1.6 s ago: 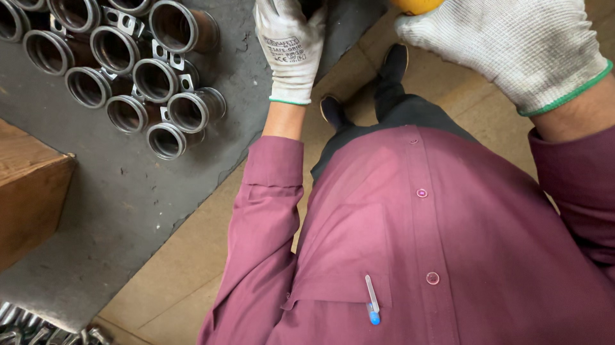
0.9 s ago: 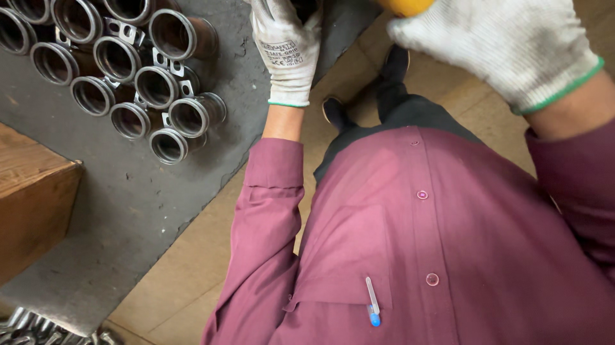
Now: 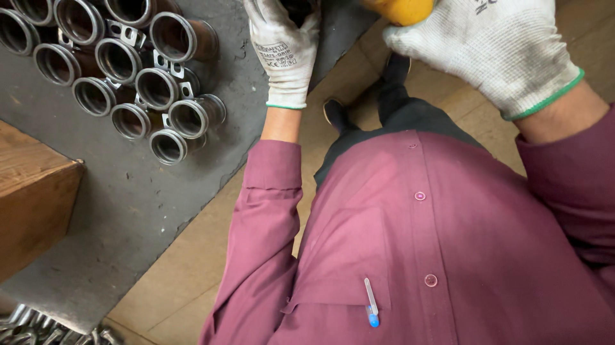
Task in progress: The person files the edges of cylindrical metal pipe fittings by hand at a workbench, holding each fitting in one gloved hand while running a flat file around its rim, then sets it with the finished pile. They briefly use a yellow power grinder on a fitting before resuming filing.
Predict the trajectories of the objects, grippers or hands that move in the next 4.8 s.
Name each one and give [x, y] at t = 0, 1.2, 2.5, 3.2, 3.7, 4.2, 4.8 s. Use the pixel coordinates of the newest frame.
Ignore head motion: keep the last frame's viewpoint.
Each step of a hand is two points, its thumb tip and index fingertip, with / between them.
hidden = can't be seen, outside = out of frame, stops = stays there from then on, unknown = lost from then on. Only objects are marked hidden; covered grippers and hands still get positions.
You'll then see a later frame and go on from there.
yellow power grinder: [404, 10] outside outside outside outside outside outside
cylindrical metal pipe fitting with tab: [298, 11] outside outside outside outside outside outside
left hand: [314, 8]/outside outside [279, 8]/outside outside outside outside [291, 1]/outside
right hand: [424, 31]/[425, 16] [463, 24]/outside [422, 27]/outside [399, 4]/outside [402, 2]/outside [412, 0]/outside outside

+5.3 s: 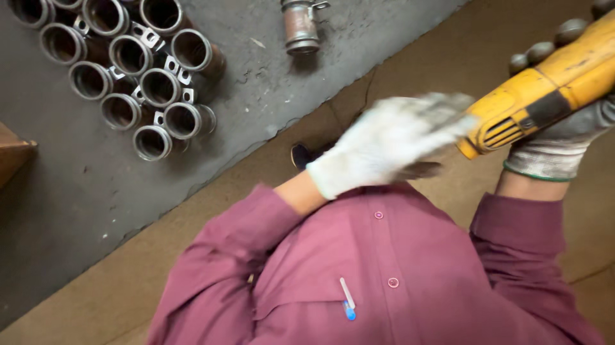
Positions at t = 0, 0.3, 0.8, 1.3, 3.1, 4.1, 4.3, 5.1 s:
yellow power grinder: [557, 84] [576, 89] outside outside hidden hidden hidden hidden
cylindrical metal pipe fitting with tab: [300, 26] [300, 26] [300, 26] [300, 26] hidden hidden hidden [307, 42]
flat metal file: hidden outside outside outside [368, 21] [348, 27] hidden hidden
left hand: [437, 165]/[469, 116] [468, 149]/[511, 125] [605, 73]/outside [559, 16]/outside [321, 43]/[318, 42] [319, 51]/[329, 38] unknown
right hand: outside/[587, 32] outside/[593, 51] outside outside [380, 36]/[372, 13] [365, 49]/[344, 15] [351, 50]/[338, 21] [344, 39]/[333, 20]

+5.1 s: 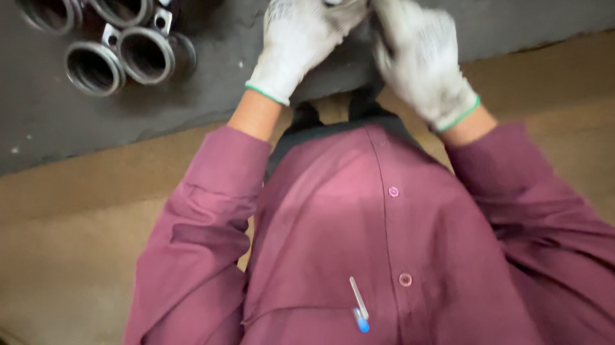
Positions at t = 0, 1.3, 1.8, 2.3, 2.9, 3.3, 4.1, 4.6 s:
cylindrical metal pipe fitting with tab: [335, 2] [331, 1] outside outside outside outside outside outside
flat metal file: hidden hidden [395, 1] [396, 18] [400, 11] [401, 2] outside [409, 11]
left hand: [363, 7]/[339, 10] [358, 15]/[340, 12] [357, 10]/[344, 3] [358, 4]/outside [348, 11]/[352, 2] [362, 0]/outside [374, 6]/outside [375, 15]/outside
right hand: [382, 32]/[379, 5] [388, 4]/outside [407, 19]/outside [405, 37]/outside [418, 61]/[421, 23] [389, 8]/outside outside [432, 53]/[427, 17]

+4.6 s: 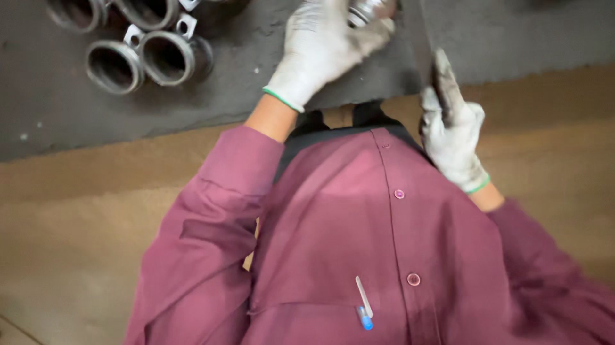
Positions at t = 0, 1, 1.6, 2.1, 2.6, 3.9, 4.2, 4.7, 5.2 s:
cylindrical metal pipe fitting with tab: [370, 10] [348, 12] [370, 8] [363, 12] [366, 5] [371, 18] [386, 10] [380, 13] [365, 11]
flat metal file: [420, 40] [431, 38] [414, 29] hidden hidden [426, 29] [425, 25] [434, 19] hidden
left hand: [385, 31]/[355, 12] [374, 27]/[364, 34] [388, 22]/[360, 16] [387, 29]/[360, 9] [385, 18]/outside [390, 24]/[367, 14] [398, 29]/outside [395, 37]/[373, 9] [387, 26]/[364, 19]
right hand: [438, 73]/[436, 39] [439, 81]/[447, 49] [415, 47]/[423, 12] [406, 19]/[413, 3] [416, 3]/[424, 8] [411, 41]/[421, 14] [428, 58]/[440, 16] [417, 20]/outside [511, 43]/[508, 27]

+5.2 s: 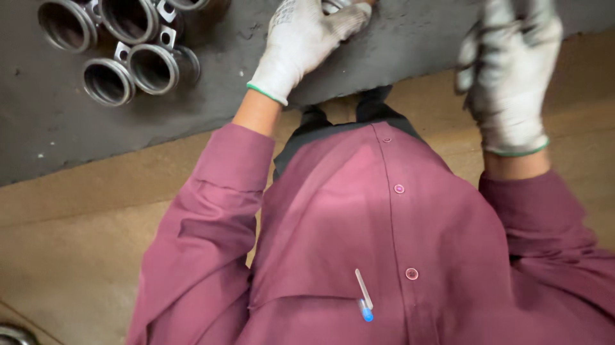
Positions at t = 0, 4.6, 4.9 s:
flat metal file: hidden [449, 1] outside
right hand: [488, 16]/[486, 0] [454, 14]/[451, 3] [485, 10]/[490, 7]

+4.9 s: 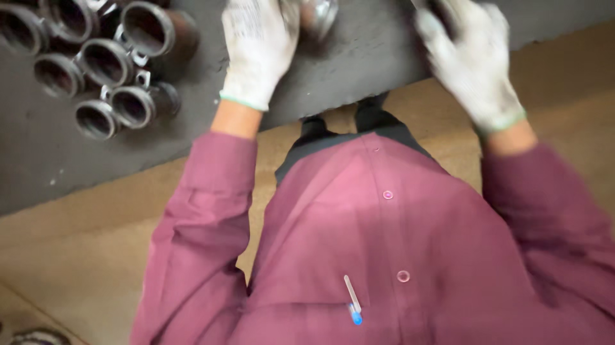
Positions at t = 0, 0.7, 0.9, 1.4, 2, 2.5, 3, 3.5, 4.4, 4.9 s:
cylindrical metal pipe fitting with tab: hidden [297, 30] [282, 45] [296, 39] [303, 36] [289, 41] [312, 82] [307, 81] outside hidden
flat metal file: [436, 11] [422, 29] [412, 43] [277, 43] [315, 28] [436, 19] [436, 27] [430, 8] outside outside
right hand: [431, 28]/[437, 24] [429, 66]/[442, 25] [423, 84]/[436, 44] [325, 95]/[300, 56] [348, 63]/[330, 32] [432, 41]/[447, 3] [430, 42]/[445, 10] [434, 41]/[447, 10] [428, 30]/[447, 1] [430, 26]/outside

